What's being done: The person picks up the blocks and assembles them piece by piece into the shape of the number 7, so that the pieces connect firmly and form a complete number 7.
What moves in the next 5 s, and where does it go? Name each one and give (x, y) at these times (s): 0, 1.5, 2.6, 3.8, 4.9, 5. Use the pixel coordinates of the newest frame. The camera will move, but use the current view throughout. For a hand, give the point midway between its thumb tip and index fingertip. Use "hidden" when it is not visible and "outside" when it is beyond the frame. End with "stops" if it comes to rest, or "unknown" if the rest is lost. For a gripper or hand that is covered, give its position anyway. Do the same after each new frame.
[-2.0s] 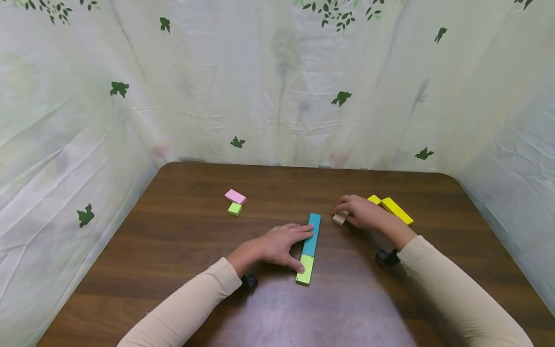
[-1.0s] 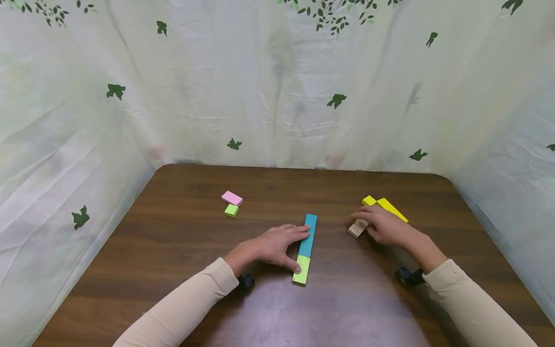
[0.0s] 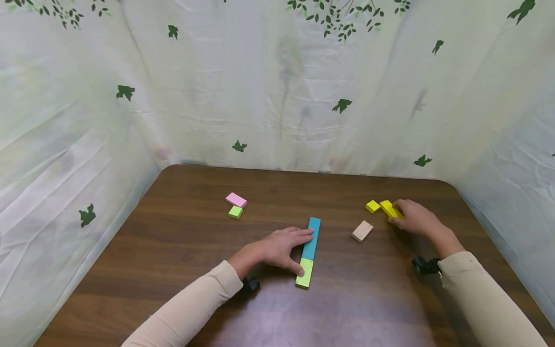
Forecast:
long yellow block: (393, 212) (394, 215) (368, 188) (327, 199) (323, 207) (323, 207)
right hand: (383, 214) (383, 213) (356, 188) (318, 198) (314, 206) (314, 206)

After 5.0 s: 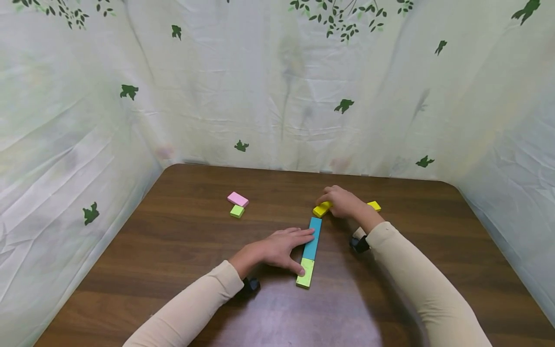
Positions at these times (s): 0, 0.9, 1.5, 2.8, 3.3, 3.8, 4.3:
long yellow block: (324, 207) (322, 215) (322, 218) (322, 219) (322, 218) stops
lime green rectangular block: (306, 274) (307, 281) (309, 286) stops
right hand: (316, 206) (310, 215) (310, 218) (310, 218) (314, 217) (342, 202) (364, 198)

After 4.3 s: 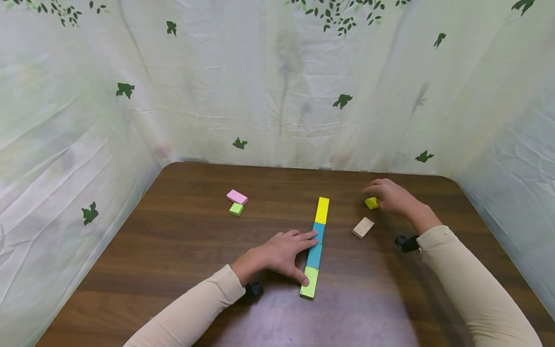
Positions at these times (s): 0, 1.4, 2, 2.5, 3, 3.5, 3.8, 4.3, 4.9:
small yellow square block: (372, 202) (372, 205) (369, 202) (347, 195) (334, 193) (333, 194) (331, 193) (327, 193) (324, 193)
right hand: (363, 194) (363, 203) (359, 201) (337, 195) (325, 193) (325, 193) (323, 191) (320, 190) (316, 191)

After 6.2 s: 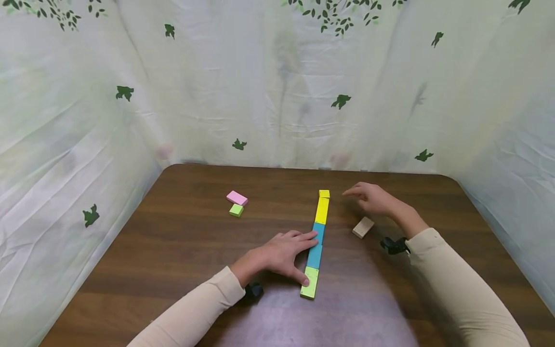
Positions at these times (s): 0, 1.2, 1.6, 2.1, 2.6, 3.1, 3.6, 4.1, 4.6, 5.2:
tan wooden block: (363, 227) (361, 229) (361, 228) (358, 229) (357, 227) (356, 226) (353, 216) (349, 193) (330, 186) (312, 185)
right hand: (343, 197) (352, 224) (352, 224) (351, 226) (349, 226) (348, 225) (345, 216) (342, 194) (322, 187) (304, 187)

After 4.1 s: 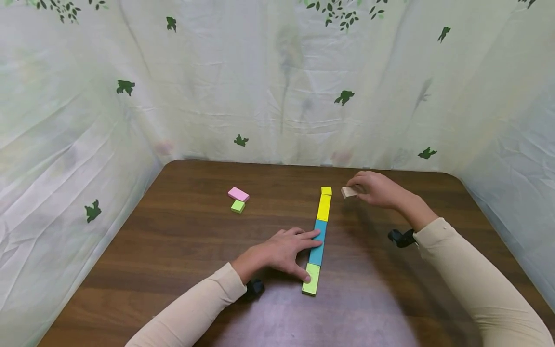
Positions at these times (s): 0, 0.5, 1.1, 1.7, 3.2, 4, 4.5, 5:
tan wooden block: (351, 191) (333, 184) (315, 182) (306, 187) (311, 190) stops
right hand: (344, 192) (325, 184) (306, 184) (298, 187) (307, 189) (316, 187) (316, 187) (312, 186)

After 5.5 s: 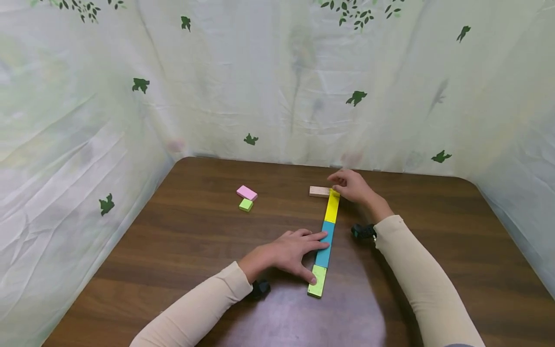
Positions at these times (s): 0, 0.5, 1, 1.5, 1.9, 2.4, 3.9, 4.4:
right hand: (322, 184) (320, 192) stops

